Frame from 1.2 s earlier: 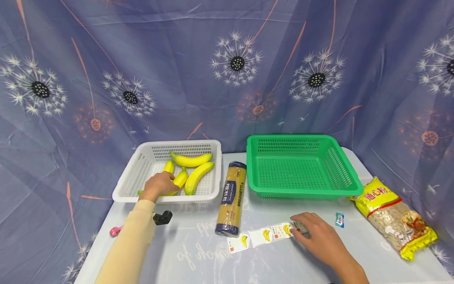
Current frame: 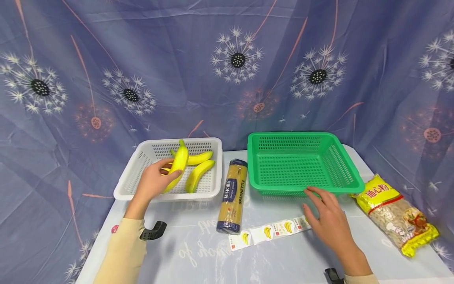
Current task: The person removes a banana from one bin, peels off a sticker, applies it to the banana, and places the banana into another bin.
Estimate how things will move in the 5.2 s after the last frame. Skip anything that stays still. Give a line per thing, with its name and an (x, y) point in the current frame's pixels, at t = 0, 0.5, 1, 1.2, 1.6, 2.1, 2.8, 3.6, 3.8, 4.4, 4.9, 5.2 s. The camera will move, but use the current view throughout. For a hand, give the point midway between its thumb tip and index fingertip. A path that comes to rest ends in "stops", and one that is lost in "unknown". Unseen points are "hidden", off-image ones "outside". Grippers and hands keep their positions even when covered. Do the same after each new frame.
yellow banana: (179, 164) (183, 177) (197, 209) (204, 220) (206, 234) (206, 247) (209, 252) (229, 264) (236, 265) (239, 262) stops
left hand: (177, 167) (180, 182) (195, 217) (200, 228) (203, 241) (203, 254) (206, 259) (227, 269) (233, 270) (240, 266) stops
right hand: (306, 200) (306, 201) (305, 200) (305, 200) (306, 200) (306, 200) (306, 199) (306, 199) (306, 199) (293, 208) (274, 231) (276, 234)

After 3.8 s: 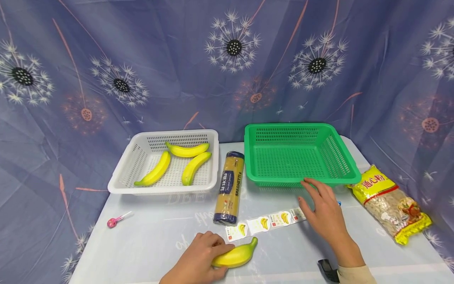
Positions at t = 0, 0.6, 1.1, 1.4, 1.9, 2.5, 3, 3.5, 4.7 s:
left hand: (231, 262) (237, 258) (237, 258) (238, 258) (235, 241) (236, 236) (236, 251) (235, 239) (246, 233)
right hand: (303, 192) (290, 200) (271, 223) (272, 226) (269, 229) (267, 221) (269, 219) (271, 220) (263, 226)

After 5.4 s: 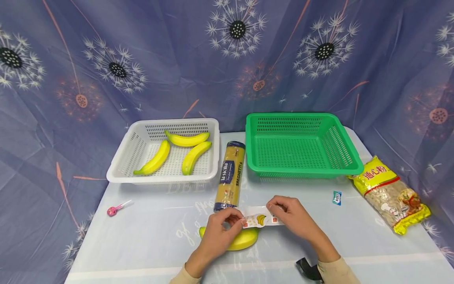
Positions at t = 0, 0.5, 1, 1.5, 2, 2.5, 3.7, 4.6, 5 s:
yellow banana: (233, 241) (233, 241) (233, 241) (233, 241) (233, 241) (233, 241) (231, 236) (233, 235) (235, 231)
white strip of banana stickers: (270, 215) (273, 203) (293, 198) (282, 202) (287, 204) stops
banana label sticker: (254, 221) (246, 220) (243, 220) (242, 221) (242, 221) (242, 223) (239, 232) (239, 233) (240, 230)
left hand: (244, 224) (236, 224) (232, 224) (232, 224) (232, 225) (232, 225) (229, 239) (228, 241) (230, 236)
right hand: (269, 210) (282, 199) (300, 194) (286, 196) (262, 209) (251, 223) (245, 230) (248, 233) (250, 229)

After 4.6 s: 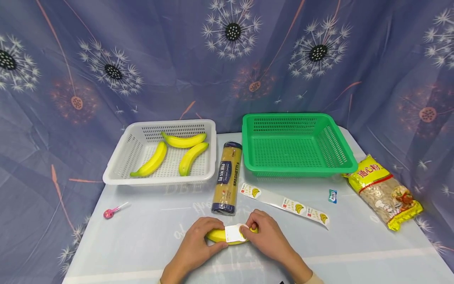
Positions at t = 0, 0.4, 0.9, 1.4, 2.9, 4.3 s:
yellow banana: (231, 235) (233, 231) (235, 225) stops
banana label sticker: (236, 233) (238, 229) (242, 223) stops
left hand: (226, 241) (227, 236) (230, 230) (234, 231) stops
right hand: (245, 232) (247, 229) (250, 222) stops

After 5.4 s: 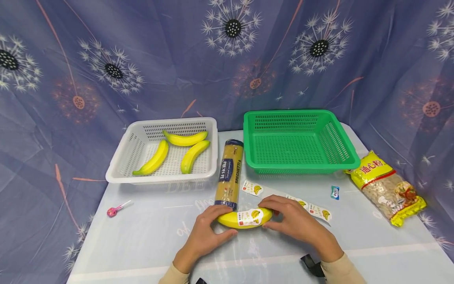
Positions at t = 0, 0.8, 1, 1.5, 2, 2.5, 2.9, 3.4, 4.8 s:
yellow banana: (244, 219) (245, 214) (249, 202) (261, 186) (278, 163) (282, 153) (281, 149) (279, 146) (272, 135)
banana label sticker: (250, 217) (252, 213) (258, 202) (270, 185) (285, 164) (288, 152) (285, 148) (282, 144) (276, 133)
left hand: (234, 224) (227, 217) (216, 205) (218, 182) (246, 170) (255, 169) stops
right hand: (262, 219) (263, 216) (270, 205) (282, 190) (297, 172) (299, 159) (297, 153) (292, 147) (286, 135)

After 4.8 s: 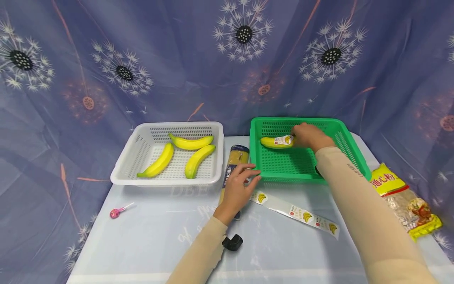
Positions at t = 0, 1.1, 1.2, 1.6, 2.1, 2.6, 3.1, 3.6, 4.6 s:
left hand: (262, 176) (261, 176) (261, 176) (261, 176) (261, 176) (261, 176) (261, 176) (253, 175) (193, 173)
right hand: (294, 142) (292, 142) (292, 140) (291, 140) (289, 148) (281, 165) (263, 177) stops

